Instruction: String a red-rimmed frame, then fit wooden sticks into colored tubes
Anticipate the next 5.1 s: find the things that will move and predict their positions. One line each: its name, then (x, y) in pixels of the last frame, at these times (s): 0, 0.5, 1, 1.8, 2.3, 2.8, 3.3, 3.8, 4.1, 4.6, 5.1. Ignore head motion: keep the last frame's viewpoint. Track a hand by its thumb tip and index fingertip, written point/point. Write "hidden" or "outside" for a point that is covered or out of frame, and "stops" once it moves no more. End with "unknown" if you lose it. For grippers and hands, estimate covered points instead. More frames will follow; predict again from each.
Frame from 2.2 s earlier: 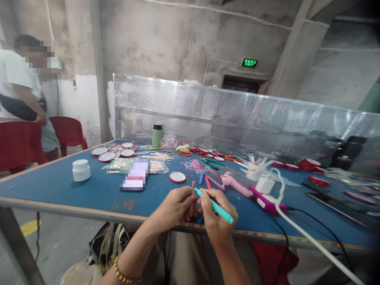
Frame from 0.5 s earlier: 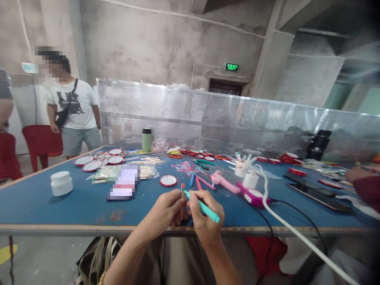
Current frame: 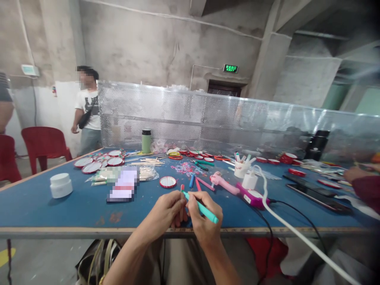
teal marker pen: (200, 207) (202, 206) (201, 206) (201, 206) (213, 202) (210, 201) (207, 202) (208, 203) stops
wooden stick with red and teal tip: (182, 202) (182, 202) (182, 202) (182, 202) (181, 204) (180, 205) (179, 205) (180, 206) (178, 203) (173, 197) (174, 198)
left hand: (189, 197)/(184, 213) (190, 197)/(184, 212) (189, 197)/(184, 212) (189, 197)/(184, 213) (190, 200)/(186, 212) (189, 200)/(184, 217) (188, 200)/(184, 214) (189, 201)/(184, 214) (187, 199)/(182, 210) (182, 192)/(178, 201) (181, 193)/(179, 199)
right hand: (192, 195)/(188, 199) (194, 195)/(189, 198) (192, 195)/(189, 199) (193, 195)/(189, 200) (204, 190)/(198, 193) (202, 188)/(196, 195) (201, 191)/(195, 196) (202, 191)/(195, 196) stops

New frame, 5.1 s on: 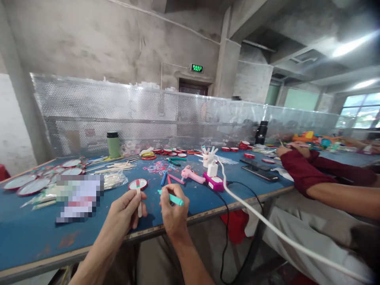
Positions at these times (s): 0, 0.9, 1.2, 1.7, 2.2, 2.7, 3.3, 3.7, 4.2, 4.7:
teal marker pen: (171, 198) (169, 201) (168, 201) (172, 199) (173, 189) (172, 185) (166, 194) (162, 200) stops
left hand: (145, 192)/(146, 198) (147, 193)/(146, 198) (148, 193)/(145, 198) (147, 192)/(147, 199) (149, 195)/(150, 203) (149, 195)/(150, 202) (151, 196)/(151, 203) (150, 193)/(149, 206) stops
right hand: (165, 187)/(162, 194) (163, 190)/(159, 195) (163, 191)/(160, 196) (165, 187)/(164, 187) (161, 182)/(163, 181) (161, 177)/(160, 183) (157, 187)/(155, 187) (154, 192)/(151, 196) stops

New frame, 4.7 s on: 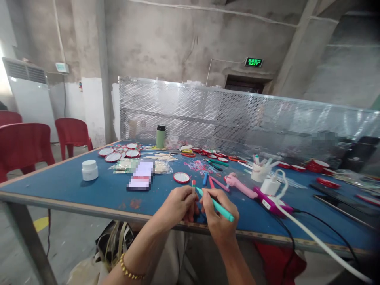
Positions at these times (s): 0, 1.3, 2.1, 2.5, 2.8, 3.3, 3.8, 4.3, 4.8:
teal marker pen: (215, 204) (217, 203) (229, 198) (226, 198) (224, 197) (225, 198) (223, 201) (222, 200) (220, 197)
right hand: (206, 194)/(202, 196) (208, 192)/(204, 196) (226, 187)/(213, 188) unknown

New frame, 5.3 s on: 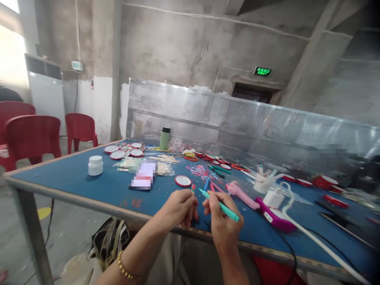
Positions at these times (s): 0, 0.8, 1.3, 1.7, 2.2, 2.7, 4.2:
left hand: (197, 197)/(197, 207) (200, 199)/(199, 208) (200, 200)/(199, 209) (205, 201)/(199, 210) (204, 200)/(198, 213) (203, 200)/(196, 211) (201, 196)/(197, 210)

